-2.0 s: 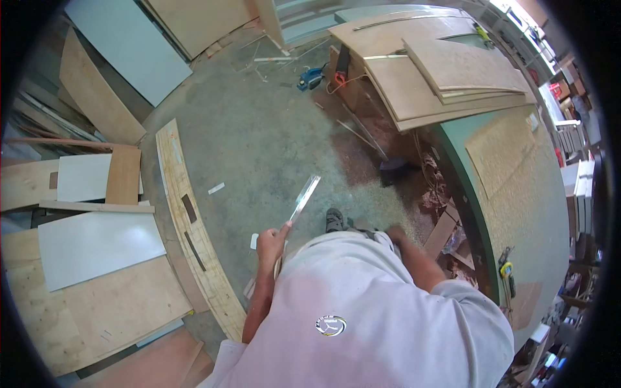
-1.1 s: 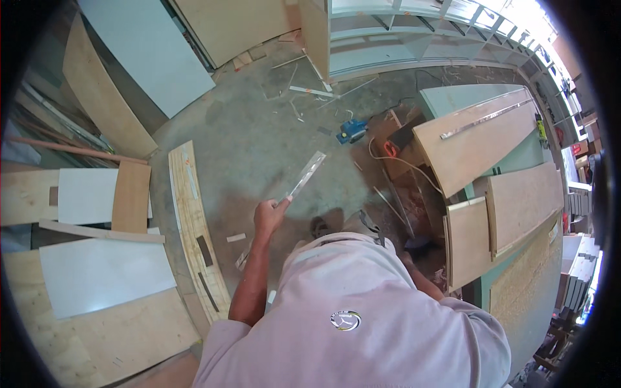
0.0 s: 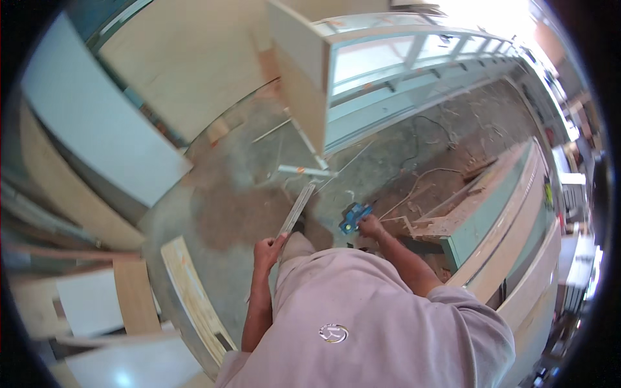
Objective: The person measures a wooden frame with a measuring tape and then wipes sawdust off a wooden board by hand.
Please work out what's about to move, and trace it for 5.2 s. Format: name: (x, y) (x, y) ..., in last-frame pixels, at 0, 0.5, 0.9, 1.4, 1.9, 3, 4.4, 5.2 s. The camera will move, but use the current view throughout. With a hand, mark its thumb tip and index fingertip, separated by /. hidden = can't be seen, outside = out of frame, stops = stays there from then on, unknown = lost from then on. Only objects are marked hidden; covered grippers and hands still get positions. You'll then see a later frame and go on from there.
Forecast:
long shiny metal strip: (287, 229) (309, 152) (361, 131) (424, 96) (473, 90) (504, 80) (504, 86) (518, 82)
left hand: (286, 234)/(278, 250) (304, 153)/(287, 159) (358, 131)/(343, 135) (422, 96)/(411, 99) (471, 89)/(464, 90) (504, 81)/(501, 82) (505, 85)/(502, 86) (518, 81)/(516, 81)
right hand: (357, 223)/(358, 225) (375, 239)/(377, 237) (363, 251)/(365, 255) (447, 162)/(446, 166) (449, 188)/(448, 194) (510, 146)/(509, 147) (535, 131)/(536, 130) (539, 119)/(540, 118)

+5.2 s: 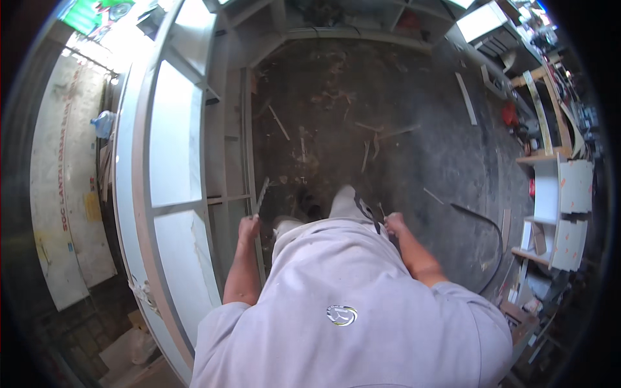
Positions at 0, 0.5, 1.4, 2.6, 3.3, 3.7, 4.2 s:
long shiny metal strip: (259, 206) (259, 176) (252, 190) outside outside outside outside
thin light wooden strip: (278, 122) (278, 122) (275, 120) outside outside outside (470, 8)
left hand: (256, 215)/(258, 223) (261, 180)/(256, 193) (248, 188)/(243, 194) outside outside outside outside
right hand: (381, 218)/(382, 223) (337, 151)/(339, 155) (285, 142)/(287, 139) (359, 22)/(358, 16) (397, 5)/(399, 8) (430, 5)/(429, 7) (470, 27)/(469, 26)

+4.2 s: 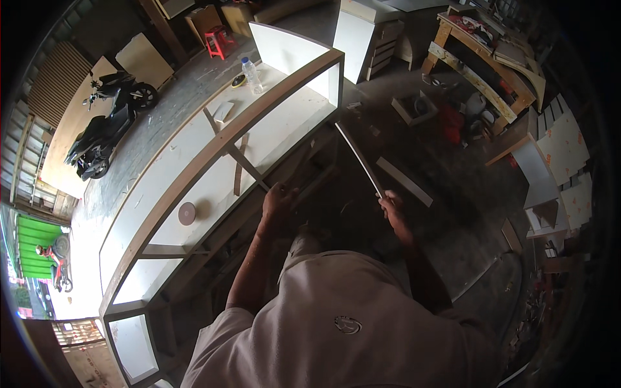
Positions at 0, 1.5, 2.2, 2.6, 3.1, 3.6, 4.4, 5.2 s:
long shiny metal strip: (296, 177) (304, 137) (308, 132) (307, 133) hidden hidden hidden hidden
thin light wooden strip: (361, 162) (335, 103) (325, 101) (315, 98) (300, 116) (296, 134) (298, 136) (300, 130)
left hand: (295, 190)/(285, 189) (311, 138)/(306, 132) (311, 136)/(305, 129) (306, 143)/(303, 132) (304, 147)/(301, 135) (270, 173)/(277, 179) (268, 176)/(271, 180) (269, 175)/(272, 181)
right hand: (381, 201)/(378, 196) (363, 121)/(360, 119) (354, 117)/(351, 115) (344, 109)/(340, 105) (325, 115)/(321, 111) (321, 123)/(316, 121) stops

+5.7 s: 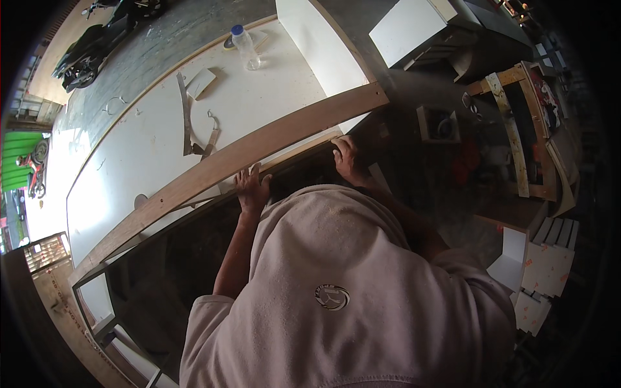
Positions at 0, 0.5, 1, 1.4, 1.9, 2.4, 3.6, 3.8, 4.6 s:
thin light wooden strip: (299, 150) (295, 150) (295, 152) (295, 152) (297, 151) (299, 150) (286, 158) stops
left hand: (269, 177)/(257, 163) (263, 177)/(263, 169) (260, 176)/(263, 170) (261, 176)/(263, 169) (266, 172)/(267, 167) (272, 171)/(270, 166) (306, 161)/(314, 145) stops
right hand: (335, 152)/(333, 142) (328, 144)/(325, 135) (328, 146)/(320, 139) (328, 146)/(321, 138) (335, 149)/(327, 137) (337, 148)/(331, 133) (325, 138)/(325, 142) stops

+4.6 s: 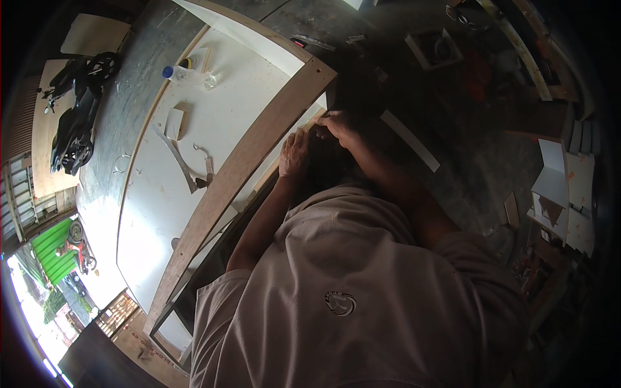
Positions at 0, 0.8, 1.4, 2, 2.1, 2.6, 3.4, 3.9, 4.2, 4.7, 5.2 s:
left hand: (305, 149)/(305, 130) (306, 149)/(304, 131) (303, 148)/(303, 128) (298, 185)/(281, 178) (304, 213)/(289, 209) (360, 272)/(355, 273) (404, 279)/(401, 278) (450, 292)/(448, 292) (456, 291)/(456, 288) (469, 303)/(471, 299) (458, 306)/(461, 300)
right hand: (314, 119)/(317, 121) (313, 117)/(314, 121) (364, 137)/(366, 141) (403, 162)/(406, 164) (390, 151)/(394, 153) (390, 185)/(394, 183) (442, 219)/(444, 217) (460, 221)/(457, 214) (440, 246)/(439, 241) (421, 318)/(420, 315) (396, 320)/(393, 319)

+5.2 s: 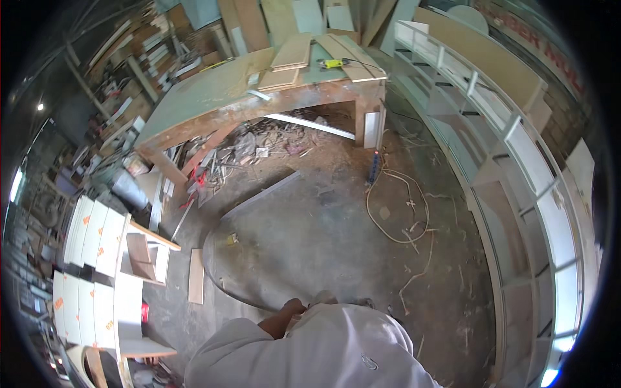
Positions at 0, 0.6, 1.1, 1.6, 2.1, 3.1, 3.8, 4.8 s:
left hand: (305, 310)/(299, 308) (312, 289)/(307, 289) (389, 149)/(390, 157) (430, 32)/(456, 34) (435, 25)/(450, 29) (408, 16)/(411, 19) (377, 78)/(375, 82) (358, 57)/(360, 61)
right hand: (394, 353)/(397, 350) (413, 248)/(412, 248) (423, 289)/(423, 291) (455, 217)/(457, 217) (459, 152)/(461, 154) (436, 99)/(436, 100) (407, 68)/(408, 70) (373, 44)/(374, 44)

